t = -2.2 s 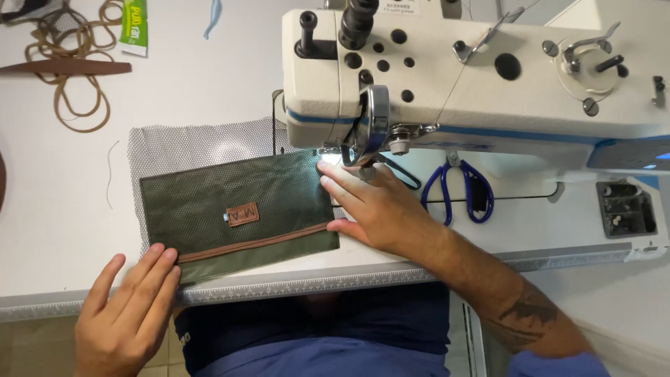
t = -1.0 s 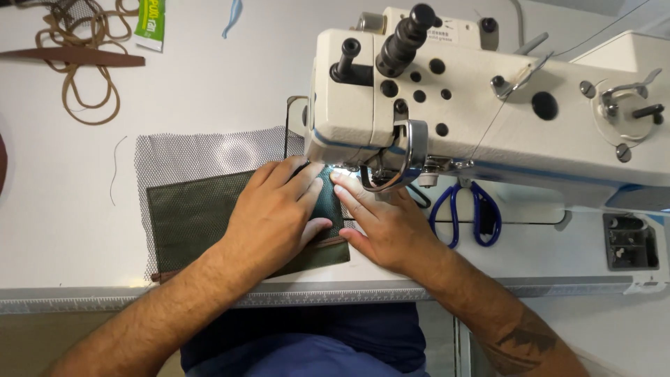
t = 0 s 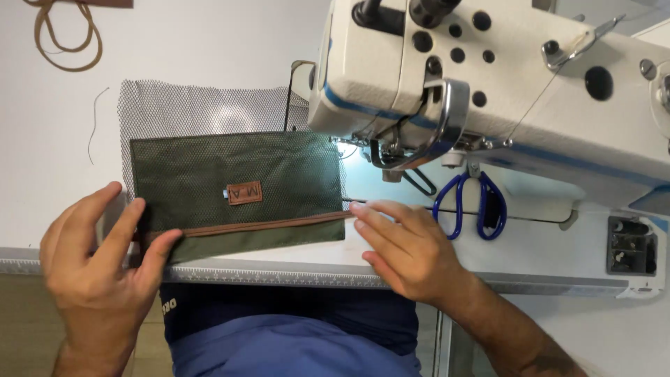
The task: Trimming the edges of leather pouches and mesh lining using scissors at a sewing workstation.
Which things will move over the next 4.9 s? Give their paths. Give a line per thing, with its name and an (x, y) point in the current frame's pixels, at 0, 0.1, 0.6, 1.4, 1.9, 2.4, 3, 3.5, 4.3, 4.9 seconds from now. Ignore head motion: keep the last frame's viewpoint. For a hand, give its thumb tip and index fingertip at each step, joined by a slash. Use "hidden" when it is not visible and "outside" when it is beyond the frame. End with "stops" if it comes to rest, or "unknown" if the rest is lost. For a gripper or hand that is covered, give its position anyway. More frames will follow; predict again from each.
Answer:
brown leather pouch with green and mesh lining: (238, 192) (238, 194) (241, 195) (235, 184) (233, 180) (233, 179) (231, 176) (232, 177) (231, 167) (229, 155)
left hand: (179, 226)/(139, 205) (178, 235)/(143, 213) (178, 273)/(163, 259) (147, 250)/(168, 232) (138, 237)/(165, 227) (147, 231)/(167, 226) (143, 230)/(163, 221) (135, 233)/(165, 221) (131, 222)/(162, 209) (126, 204)/(160, 201)
right hand: (362, 251)/(358, 221) (351, 257)/(346, 230) (347, 263)/(348, 230) (340, 269)/(344, 221) (334, 278)/(334, 213) (331, 282)/(339, 195) (331, 279)/(341, 188) (331, 278)/(341, 184) (329, 261)/(342, 171) (335, 260)/(340, 199)

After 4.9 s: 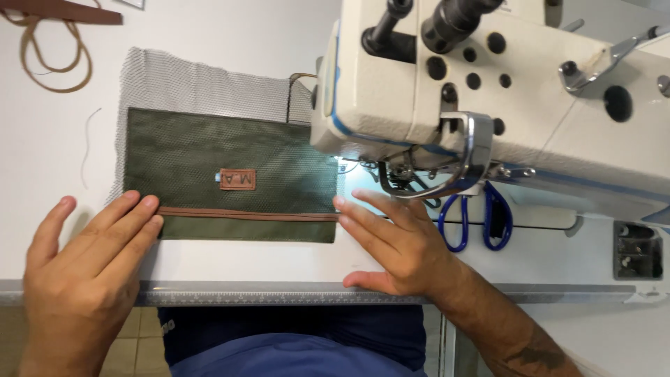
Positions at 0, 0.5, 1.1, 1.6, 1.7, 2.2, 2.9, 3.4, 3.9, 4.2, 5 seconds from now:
brown leather pouch with green and mesh lining: (230, 177) (232, 178) (234, 177) (234, 170) (234, 168) (236, 153) (235, 152) (236, 136) (236, 130) (240, 128) (234, 128)
left hand: (125, 231)/(160, 225) (120, 230)/(156, 220) (121, 232)/(159, 225) (123, 220)/(157, 215) (130, 217)/(159, 214) (122, 207)/(163, 199) (123, 215)/(164, 196) (129, 191)/(166, 178) (125, 178)/(164, 173) (146, 168)/(165, 176) (116, 170)/(149, 182)
right hand: (342, 282)/(345, 217) (343, 282)/(343, 226) (344, 280)/(345, 224) (342, 268)/(345, 219) (341, 266)/(347, 218) (346, 248)/(346, 202) (343, 248)/(344, 198) (340, 240)/(343, 184) (356, 241)/(352, 200) (344, 237)/(344, 193) (336, 239)/(340, 191)

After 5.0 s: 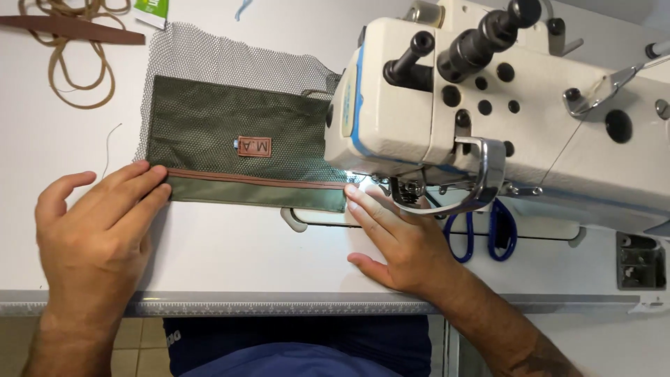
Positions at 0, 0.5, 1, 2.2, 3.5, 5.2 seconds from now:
brown leather pouch with green and mesh lining: (248, 143) (249, 144) (247, 143) (251, 135) (255, 123) (246, 108)
left hand: (134, 184)/(166, 195) (153, 183)/(160, 191) (246, 236)/(224, 189) (219, 184)/(225, 185) (325, 198)/(336, 183) (315, 189)/(313, 189)
right hand: (345, 251)/(350, 204) (347, 252)/(349, 204) (346, 250)/(348, 203) (349, 246)/(353, 195) (390, 236)/(400, 205) unknown

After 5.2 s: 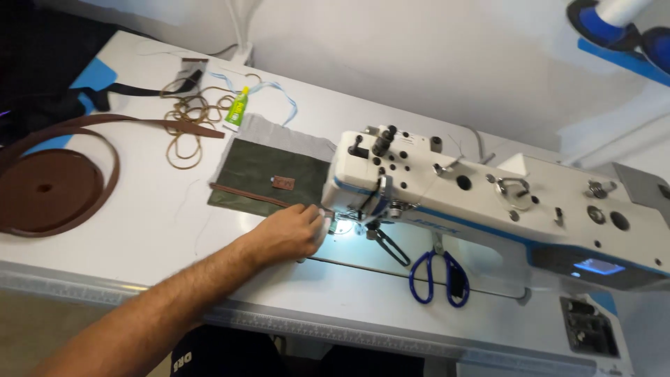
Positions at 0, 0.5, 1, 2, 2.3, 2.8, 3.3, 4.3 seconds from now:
brown leather pouch with green and mesh lining: (274, 180) (236, 229) (198, 254) (201, 256) (203, 255) (204, 255) (206, 256) (213, 256)
blue-handled scissors: (439, 257) (439, 257) (439, 257) (448, 272) (418, 317) (317, 307) (350, 353) (323, 330)
left hand: (313, 237)/(311, 238) (292, 270)/(294, 260) (261, 300)/(266, 283) (280, 257)/(289, 237) (296, 254)/(314, 239) (294, 258)/(310, 241) (253, 305)/(256, 279) (243, 279)/(246, 277)

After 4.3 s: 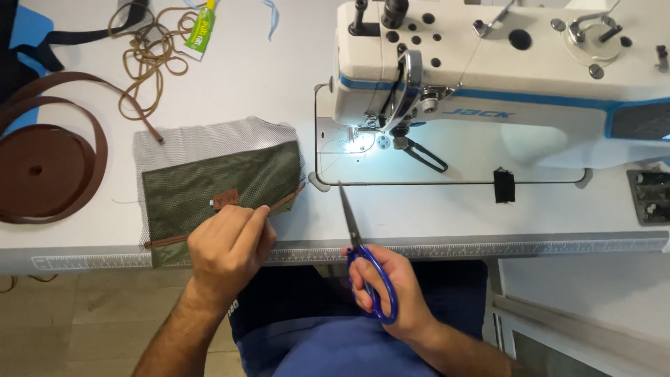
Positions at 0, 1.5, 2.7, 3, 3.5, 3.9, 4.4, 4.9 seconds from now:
brown leather pouch with green and mesh lining: (222, 197) (261, 218) (272, 245) (281, 246) (279, 243) (278, 243) (286, 248) (294, 254)
blue-handled scissors: (359, 249) (434, 337) (387, 323) (387, 321) stops
left hand: (261, 214)/(264, 212) (207, 196)/(192, 181) (313, 301)/(301, 297) (326, 315)/(314, 306) (325, 316)/(312, 305) (324, 315)/(312, 305) (328, 323)/(316, 311) (333, 332)/(322, 319)
right hand: (356, 260)/(342, 254) (419, 347)/(407, 303) (382, 337)/(372, 326) (381, 335)/(374, 326) (380, 335)/(376, 330) (377, 334)/(375, 335) (373, 331)/(375, 344) (373, 327)/(387, 346)

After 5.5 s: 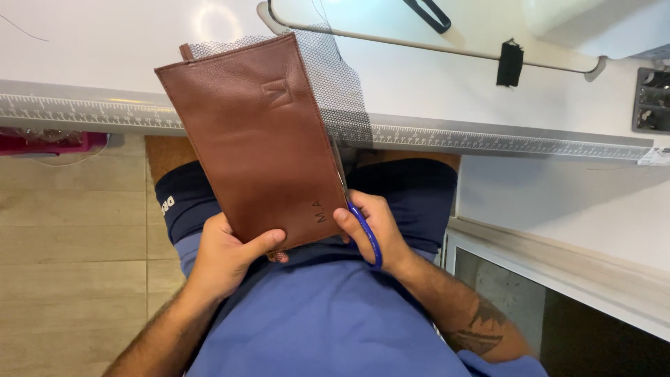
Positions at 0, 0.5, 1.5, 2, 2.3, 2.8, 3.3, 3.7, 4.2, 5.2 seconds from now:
brown leather pouch with green and mesh lining: (258, 141) (270, 158) (263, 139) (249, 136) (249, 146) (259, 152) (276, 168) (279, 180) (247, 204) (245, 238)
blue-handled scissors: (349, 201) (352, 201) (354, 197) (353, 190) (350, 192) (358, 190) (369, 186) (376, 177) (388, 194) (377, 231)
left hand: (293, 238)/(282, 226) (297, 252)/(285, 245) (261, 177)/(235, 146) (252, 182)/(219, 148) (248, 188)/(214, 150) (259, 198)/(229, 170) (271, 211)/(245, 182) (270, 215)/(253, 180) (210, 236)/(211, 179) (209, 261)/(251, 192)
right hand: (334, 209)/(343, 231) (334, 203)/(348, 224) (337, 208)/(346, 235) (339, 203)/(342, 204) (337, 205)/(344, 209) (343, 194)/(353, 212) (353, 187)/(357, 203) (367, 190)/(350, 191) (388, 223)/(355, 196) (383, 266)/(355, 234)

